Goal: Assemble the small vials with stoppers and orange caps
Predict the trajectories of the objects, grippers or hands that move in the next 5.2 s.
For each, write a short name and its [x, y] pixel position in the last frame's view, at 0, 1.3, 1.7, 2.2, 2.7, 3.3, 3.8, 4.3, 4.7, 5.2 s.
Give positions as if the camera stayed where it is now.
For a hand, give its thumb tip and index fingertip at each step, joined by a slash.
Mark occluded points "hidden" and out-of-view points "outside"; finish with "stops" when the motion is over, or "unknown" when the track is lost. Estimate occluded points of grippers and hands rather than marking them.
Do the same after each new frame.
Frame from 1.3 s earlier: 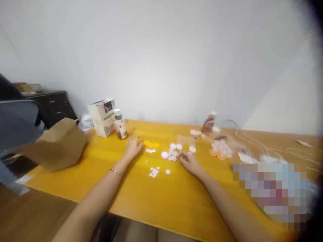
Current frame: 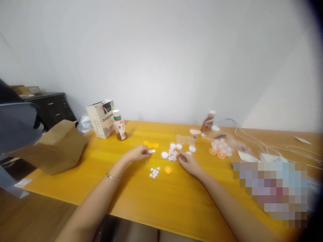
orange round cap: [168, 169] [168, 168] [169, 167] [170, 166] [169, 164] [169, 164] [168, 162] [168, 162] [168, 161] [168, 158]
left hand: [149, 156]/[149, 157] [164, 164]/[165, 164] [168, 167]/[167, 168] [167, 169]/[168, 170] [165, 165]/[169, 165] [165, 166]/[169, 165] [166, 167]/[169, 166] [167, 164]/[165, 165] [167, 163]/[167, 164] [166, 160]/[167, 159]
right hand: [179, 158]/[177, 159] [168, 171]/[168, 166] [168, 171]/[167, 167] [169, 169]/[169, 166] [170, 166]/[168, 164] [169, 165]/[168, 164] [170, 165]/[168, 166] [171, 169]/[165, 167] [170, 168]/[167, 167] [167, 162]/[167, 157]

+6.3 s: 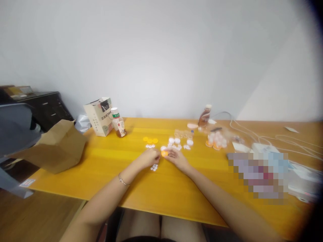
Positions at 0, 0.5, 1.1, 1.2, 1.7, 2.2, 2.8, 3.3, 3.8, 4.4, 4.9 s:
left hand: [157, 158]/[159, 160] [165, 155]/[164, 154] [164, 157]/[168, 157] [164, 157]/[169, 156] [153, 165]/[154, 162] [154, 159]/[156, 159] [164, 155]/[163, 155] [163, 155]/[165, 155] [162, 158]/[167, 155] [165, 155]/[167, 156] [166, 155]/[163, 152]

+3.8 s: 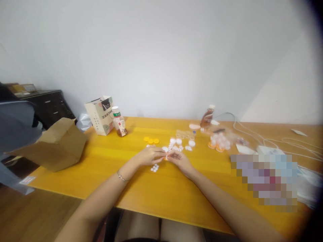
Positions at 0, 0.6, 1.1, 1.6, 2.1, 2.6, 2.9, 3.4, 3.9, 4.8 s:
orange round cap: [167, 157] [168, 156] [166, 158] [164, 160] [167, 154] [170, 152] [170, 150] [170, 151] [169, 154] [167, 158]
left hand: [163, 158]/[168, 156] [166, 156]/[167, 157] [167, 155]/[164, 153] [166, 157]/[163, 150] [164, 150]/[164, 147] [165, 153]/[165, 153] [163, 147]/[162, 149] [166, 150]/[167, 143] [164, 155]/[172, 150] [166, 161]/[169, 154]
right hand: [167, 157]/[168, 156] [167, 157]/[171, 154] [166, 159]/[167, 157] [166, 160]/[167, 160] [167, 158]/[167, 152] [170, 155]/[170, 148] [170, 153]/[170, 147] [169, 155]/[169, 148] [168, 157]/[171, 147] [169, 159]/[170, 150]

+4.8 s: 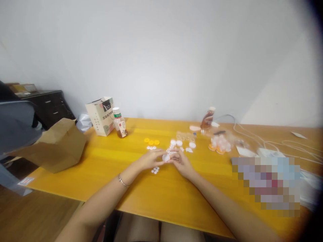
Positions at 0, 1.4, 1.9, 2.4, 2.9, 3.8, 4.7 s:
large white round cap: [166, 157] [170, 166] stops
small white stopper: hidden [170, 155] [163, 152] [164, 150] [168, 153] stops
left hand: [166, 162]/[170, 156] [166, 156]/[169, 156] [163, 152]/[167, 151] [165, 151]/[166, 148] [170, 154]/[172, 151] [169, 153]/[171, 149] [168, 151]/[170, 149]
right hand: [169, 161]/[171, 152] [175, 156]/[173, 156] [181, 147]/[180, 151] [174, 151]/[175, 150] [170, 154]/[171, 153] [170, 155]/[169, 152] [171, 153]/[172, 154]

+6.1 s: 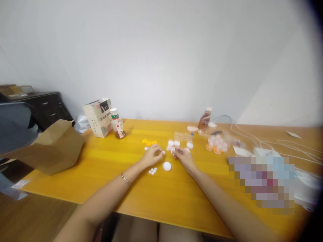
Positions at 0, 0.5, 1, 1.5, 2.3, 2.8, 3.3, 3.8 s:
small white plastic insert: [173, 151] [172, 150] [169, 151] [167, 152] stops
right hand: [172, 151]/[172, 149] [172, 151]/[172, 150] [170, 153]/[168, 151] [168, 155]/[167, 151] [168, 154]/[166, 153] stops

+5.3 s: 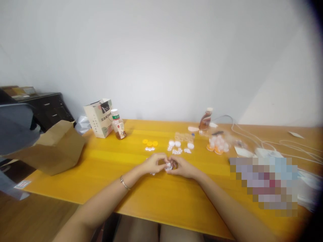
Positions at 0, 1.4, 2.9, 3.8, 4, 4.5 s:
large white round cap: [168, 168] [168, 167] [168, 167] [168, 157] [168, 157] [165, 159]
small white stopper: [168, 165] [168, 165] [168, 165] [167, 154] [167, 155] [164, 155]
clear plastic vial: hidden [190, 137] [167, 159] [165, 153] stops
left hand: [169, 166]/[168, 166] [191, 140]/[193, 136] [170, 165]/[173, 159] [164, 156]/[164, 149] [164, 156]/[164, 149] [163, 154]/[165, 147]
right hand: [168, 171]/[169, 166] [169, 172]/[167, 164] [168, 171]/[167, 165] [167, 160]/[167, 155] [166, 160]/[166, 155] [169, 158]/[163, 157]

